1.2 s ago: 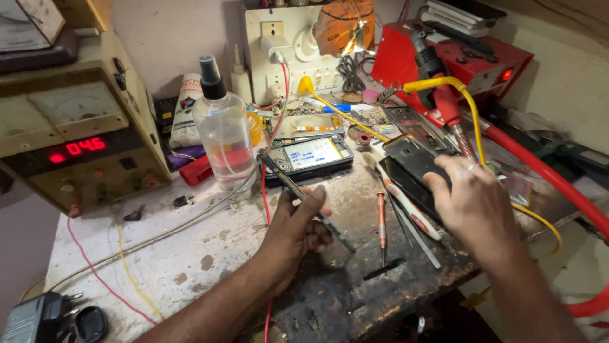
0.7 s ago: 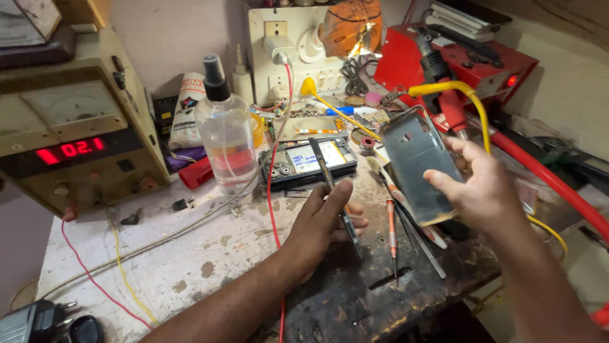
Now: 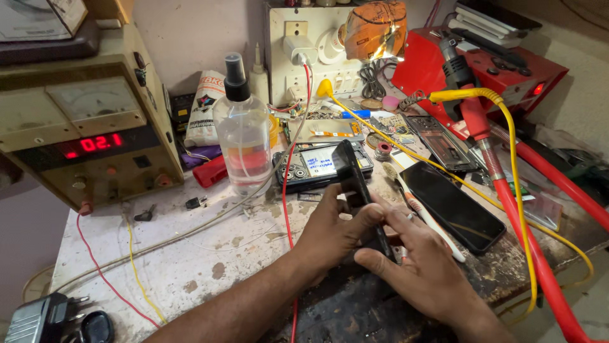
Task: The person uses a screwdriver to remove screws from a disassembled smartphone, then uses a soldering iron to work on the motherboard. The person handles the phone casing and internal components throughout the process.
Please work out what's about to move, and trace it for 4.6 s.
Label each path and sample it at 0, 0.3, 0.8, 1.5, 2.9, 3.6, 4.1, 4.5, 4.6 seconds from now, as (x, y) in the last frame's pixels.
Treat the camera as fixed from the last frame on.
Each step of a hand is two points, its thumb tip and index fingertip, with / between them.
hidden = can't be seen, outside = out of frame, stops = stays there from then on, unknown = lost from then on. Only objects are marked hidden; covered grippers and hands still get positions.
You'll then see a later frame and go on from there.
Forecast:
black smartphone: (362, 198) (367, 213) (363, 220) (367, 214) (377, 181) (395, 196) (386, 220) (381, 224) (381, 223)
dark phone back cover: (367, 198) (368, 201) (368, 206) (369, 214) (381, 179) (397, 195) (388, 221) (383, 224) (383, 223)
left hand: (376, 210)/(363, 196) (349, 175)/(343, 168) (349, 181)/(357, 171) (365, 224)/(366, 206) (360, 191)/(360, 173) (364, 206)/(370, 186) (403, 241)/(400, 208) (392, 238)/(396, 211) (390, 237)/(394, 211)
right hand: (364, 246)/(372, 201) (384, 233)/(368, 210) (392, 230)/(390, 216) (393, 228)/(387, 205) (377, 244)/(410, 205) (400, 209)/(402, 200) (415, 222)/(416, 200) (405, 226)/(415, 208) (402, 226)/(413, 205)

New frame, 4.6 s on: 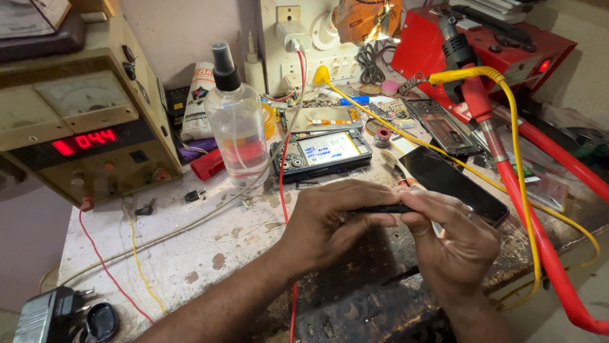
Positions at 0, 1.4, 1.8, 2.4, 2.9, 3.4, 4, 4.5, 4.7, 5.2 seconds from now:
black smartphone: (379, 209) (367, 192) (380, 204) (382, 201) (348, 178) (352, 183) (358, 194) (362, 204) (361, 204) (358, 201)
dark phone back cover: (381, 209) (369, 190) (382, 203) (384, 200) hidden hidden hidden hidden hidden hidden
left hand: (388, 222)/(391, 197) (331, 192)/(340, 172) (349, 208)/(353, 196) (361, 214)/(375, 192) (347, 197)/(356, 177) (350, 204)/(358, 183) (356, 203)/(358, 190) (363, 209)/(362, 187) (361, 211)/(363, 183) (357, 211)/(360, 187)
right hand: (400, 211)/(411, 190) (398, 211)/(403, 190) (393, 221)/(408, 192) (401, 214)/(418, 179) (380, 205)/(385, 178) (379, 204)/(384, 176) (383, 200)/(387, 178) (386, 200)/(385, 187) (385, 202)/(385, 187) (382, 203)/(382, 185)

